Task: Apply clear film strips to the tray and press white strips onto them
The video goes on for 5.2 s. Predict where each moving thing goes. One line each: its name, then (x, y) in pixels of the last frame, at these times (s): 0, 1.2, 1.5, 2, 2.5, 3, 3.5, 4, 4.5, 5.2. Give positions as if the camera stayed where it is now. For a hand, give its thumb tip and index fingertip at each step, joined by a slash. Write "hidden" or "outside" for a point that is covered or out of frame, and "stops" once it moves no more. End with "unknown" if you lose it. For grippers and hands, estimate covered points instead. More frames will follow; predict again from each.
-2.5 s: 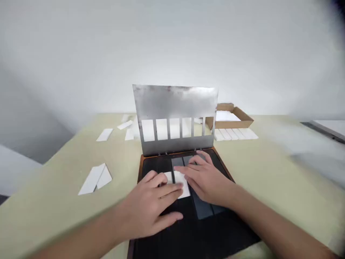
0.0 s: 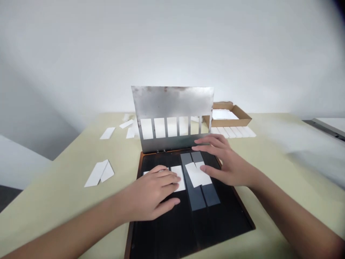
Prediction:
left hand: (179, 199)/(182, 191) (189, 205)/(192, 195) stops
right hand: (202, 168)/(193, 151) (198, 188)/(191, 164) (195, 190)/(191, 165) (197, 188)/(192, 165) stops

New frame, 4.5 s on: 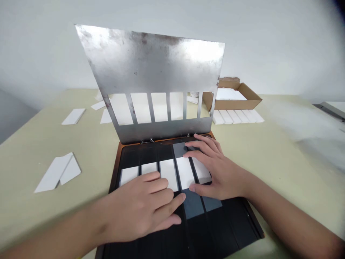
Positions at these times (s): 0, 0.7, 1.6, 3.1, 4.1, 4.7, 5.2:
left hand: (178, 217)/(184, 197) (178, 216)/(184, 197) (178, 217)/(184, 197) (178, 218)/(184, 197) (176, 216)/(185, 196) (181, 232)/(192, 207) (182, 236)/(192, 207)
right hand: (192, 189)/(186, 158) (192, 190)/(186, 159) (195, 179)/(187, 162) (192, 187)/(183, 163) stops

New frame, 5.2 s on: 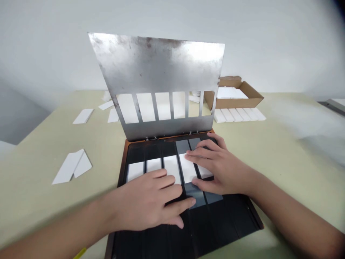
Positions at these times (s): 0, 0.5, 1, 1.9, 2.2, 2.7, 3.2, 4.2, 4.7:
clear film strip: (194, 191) (194, 190) (190, 177) (190, 172) (188, 169) (188, 167) (185, 161) (187, 166) (187, 168)
left hand: (184, 224)/(194, 199) (183, 224)/(192, 194) (180, 200)/(186, 177) (186, 211)/(189, 180) (185, 207)/(187, 169) (187, 210)/(192, 183) (188, 213)/(189, 180) (186, 215)/(190, 176) (186, 213)/(190, 176)
right hand: (194, 181)/(186, 159) (196, 176)/(186, 159) (190, 182)/(185, 159) (190, 187)/(185, 158) (188, 181)/(185, 159) (188, 168)/(186, 160) (187, 160)/(183, 143) (191, 163)/(187, 166) (192, 164)/(187, 167)

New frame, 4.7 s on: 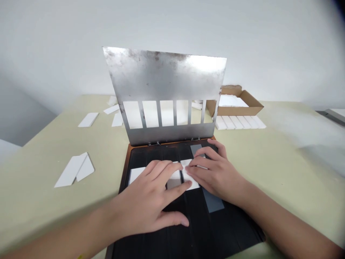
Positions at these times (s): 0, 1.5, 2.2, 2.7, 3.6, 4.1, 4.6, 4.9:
clear film strip: (213, 200) (214, 192) stops
left hand: (187, 221)/(192, 183) (208, 221)/(212, 208) (209, 227)/(212, 209) stops
right hand: (194, 170)/(189, 173) (211, 184)/(203, 156) (211, 184)/(204, 157) (214, 181)/(207, 153) (211, 184)/(202, 161) stops

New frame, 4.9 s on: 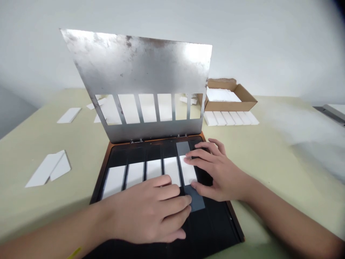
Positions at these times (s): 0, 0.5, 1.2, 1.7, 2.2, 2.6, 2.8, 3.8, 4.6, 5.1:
clear film strip: (194, 195) (195, 196) (194, 196) (190, 175) (188, 171) (187, 167) stops
left hand: (186, 232)/(190, 209) (186, 224)/(190, 204) (186, 254)/(197, 226) (187, 213)/(187, 190) (186, 222)/(195, 201) (190, 222)/(197, 183) (187, 217)/(195, 178) (188, 215)/(194, 182) (189, 221)/(193, 182) (183, 211)/(193, 180)
right hand: (193, 184)/(184, 163) (194, 189)/(184, 164) (191, 199)/(184, 164) (189, 194)/(183, 162) (193, 174)/(184, 162) (193, 167)/(185, 162) (197, 167)/(185, 162) (187, 165)/(185, 163) (189, 161)/(185, 156) (192, 167)/(186, 168)

